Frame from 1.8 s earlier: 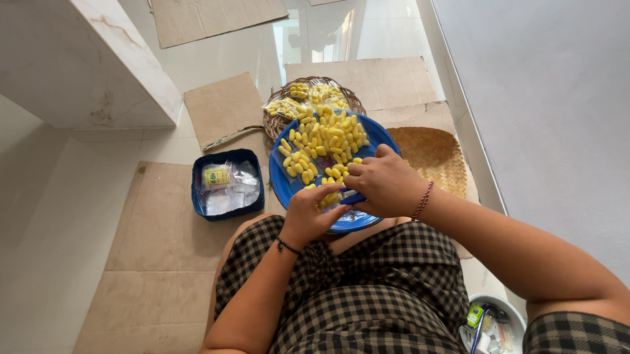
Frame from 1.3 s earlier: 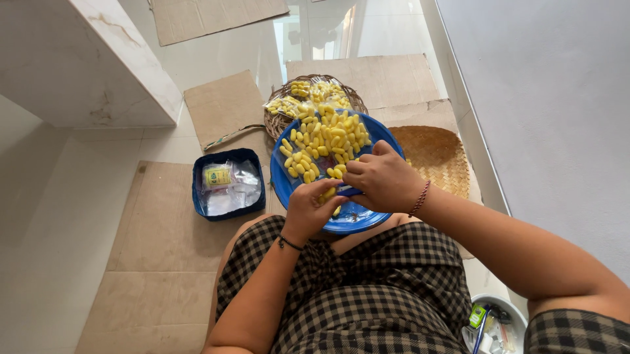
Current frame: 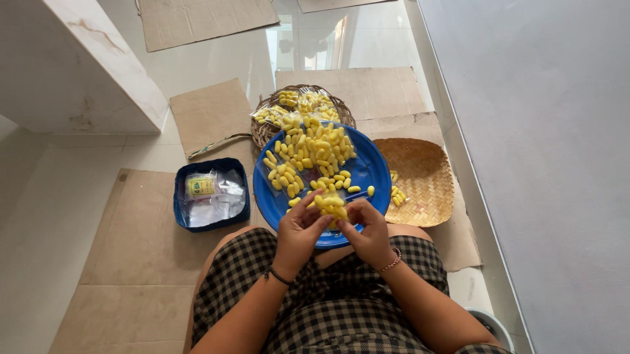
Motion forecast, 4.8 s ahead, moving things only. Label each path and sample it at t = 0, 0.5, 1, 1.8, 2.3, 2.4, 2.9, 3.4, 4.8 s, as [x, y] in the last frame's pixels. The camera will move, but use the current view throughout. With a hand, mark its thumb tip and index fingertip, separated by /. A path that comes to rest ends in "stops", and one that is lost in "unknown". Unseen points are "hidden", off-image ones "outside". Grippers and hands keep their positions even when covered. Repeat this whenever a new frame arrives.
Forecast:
clear packet of yellow snacks: [331, 207] [333, 228] [379, 212] [391, 209] stops
clear packet of yellow snacks: hidden hidden hidden [323, 154] [323, 154] [323, 154] [321, 151] [309, 170] [314, 214]
left hand: [338, 220]/[321, 188] [335, 221]/[347, 211] [332, 223]/[334, 188] [291, 198]/[288, 185] [304, 204]/[305, 196] [304, 205]/[305, 196] [300, 204]/[304, 197] [310, 208]/[287, 174] [306, 206]/[309, 208]
right hand: [334, 223]/[342, 212] [334, 238]/[343, 221] [380, 218]/[381, 214] [418, 193]/[436, 183] [372, 171]/[371, 163] [356, 165]/[352, 156] [325, 147]/[320, 139] [312, 168]/[314, 170] [316, 211]/[318, 214]

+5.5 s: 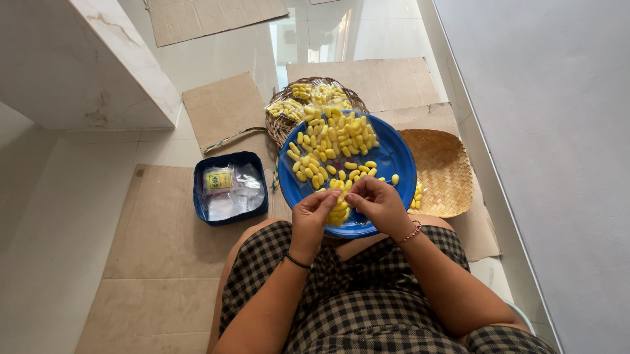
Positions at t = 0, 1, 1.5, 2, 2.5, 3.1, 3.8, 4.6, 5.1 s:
blue stapler: [376, 196] [376, 196] [373, 199] [370, 202] [375, 188] [366, 203] [363, 204] [359, 204] [365, 200]
left hand: [336, 193]/[338, 190] [333, 194]/[334, 201] [354, 207]/[350, 196] [346, 201]/[342, 195] [346, 200]/[341, 193] [354, 207]/[351, 198] [354, 208]/[351, 193] [353, 208]/[349, 191] [349, 200]/[351, 192]
right hand: [347, 194]/[349, 194] [345, 197]/[345, 191] [344, 196]/[347, 198] [362, 213]/[364, 191] [372, 199]/[368, 176] [366, 221]/[355, 192] [368, 215]/[357, 193] [360, 207]/[358, 188] [363, 212]/[357, 187]

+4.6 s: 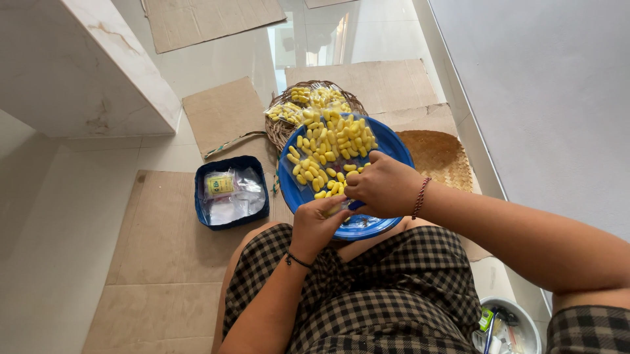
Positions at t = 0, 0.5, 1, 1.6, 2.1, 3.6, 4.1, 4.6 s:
blue stapler: [356, 205] [362, 201] [357, 203] [356, 204] [367, 186] hidden hidden hidden
clear packet of yellow snacks: [337, 208] [337, 208] [336, 208] [336, 211] [322, 204] [355, 186] [353, 186] [359, 184]
left hand: [351, 209]/[347, 193] [346, 201]/[349, 193] [348, 207]/[348, 195] [354, 211]/[348, 193] [328, 200]/[332, 186] [350, 189]/[346, 177] [359, 191]/[350, 172] [369, 201]/[362, 180]
right hand: [358, 208]/[356, 189] [361, 213]/[355, 188] [358, 210]/[350, 191] [353, 210]/[351, 193] [357, 204]/[360, 175] [358, 190]/[360, 184] [352, 201]/[358, 188] [365, 195]/[372, 189]

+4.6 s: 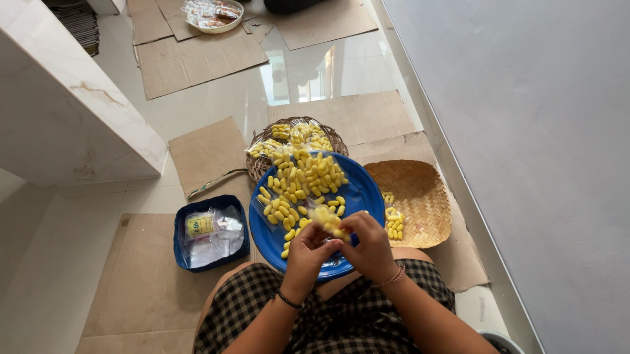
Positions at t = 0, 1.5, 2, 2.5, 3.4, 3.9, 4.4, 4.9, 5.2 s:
clear packet of yellow snacks: [329, 222] [331, 230] [335, 245] [406, 197] hidden hidden hidden hidden hidden
clear packet of yellow snacks: [283, 211] [283, 211] [283, 211] [283, 211] [285, 210] [294, 225] [312, 238] [306, 238] [312, 236]
left hand: [339, 239]/[334, 218] [344, 240]/[326, 208] [343, 244]/[344, 222] [242, 219]/[231, 205] [243, 217]/[237, 208] [304, 230]/[292, 209] [314, 234]/[317, 234] [304, 231]/[307, 231] [308, 224]/[310, 221]
right hand: [336, 234]/[342, 227] [341, 244]/[349, 239] [337, 252]/[340, 246] [401, 203]/[412, 187] [280, 202]/[279, 202] [297, 220]/[299, 220] [318, 228]/[312, 227] [329, 217]/[330, 211] [321, 228]/[320, 221]

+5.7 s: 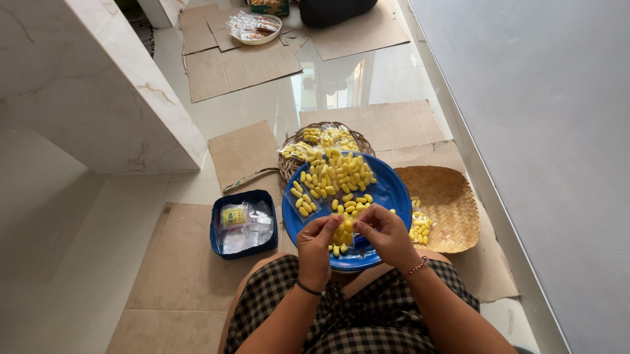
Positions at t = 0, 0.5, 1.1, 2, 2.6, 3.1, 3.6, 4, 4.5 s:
blue stapler: [361, 239] [361, 239] [361, 239] [368, 230] [362, 225] [358, 225] [358, 226] [356, 226] [362, 227]
clear packet of yellow snacks: [343, 232] [350, 235] [342, 238] [320, 227] [329, 231] stops
left hand: [336, 217]/[337, 216] [347, 221]/[347, 217] [356, 230]/[351, 222] [336, 225]/[332, 223] [344, 229]/[338, 225] [346, 230]/[340, 225] stops
right hand: [355, 224]/[356, 225] [355, 221]/[355, 219] [351, 224]/[352, 221] [367, 242]/[357, 218] [357, 241]/[358, 214] stops

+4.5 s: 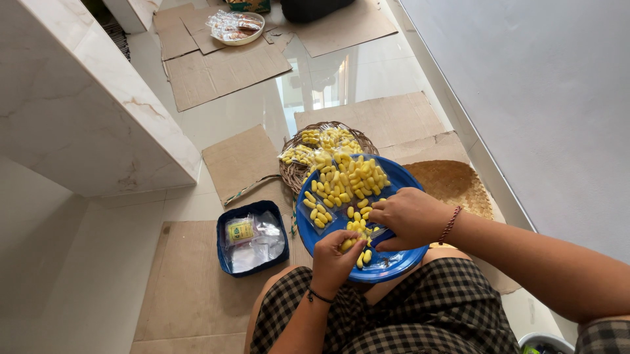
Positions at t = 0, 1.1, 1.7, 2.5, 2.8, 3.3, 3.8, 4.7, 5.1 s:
clear packet of yellow snacks: [350, 243] [353, 245] [353, 245] [342, 234] [358, 230] [377, 231] [379, 242] [433, 204] [442, 200]
left hand: [366, 242]/[360, 238] [367, 245]/[364, 240] [369, 245]/[362, 241] [350, 233]/[345, 220] [361, 236]/[352, 219] [388, 244]/[367, 215] [389, 235]/[385, 223] [373, 232]/[371, 218] [295, 208]/[290, 197]
right hand: [377, 251]/[376, 223] [372, 252]/[377, 231] [366, 249]/[375, 230] [372, 257]/[368, 228] [370, 247]/[368, 232] [383, 243]/[388, 237] [387, 251]/[394, 242] [436, 212]/[435, 209] [442, 204]/[446, 200]

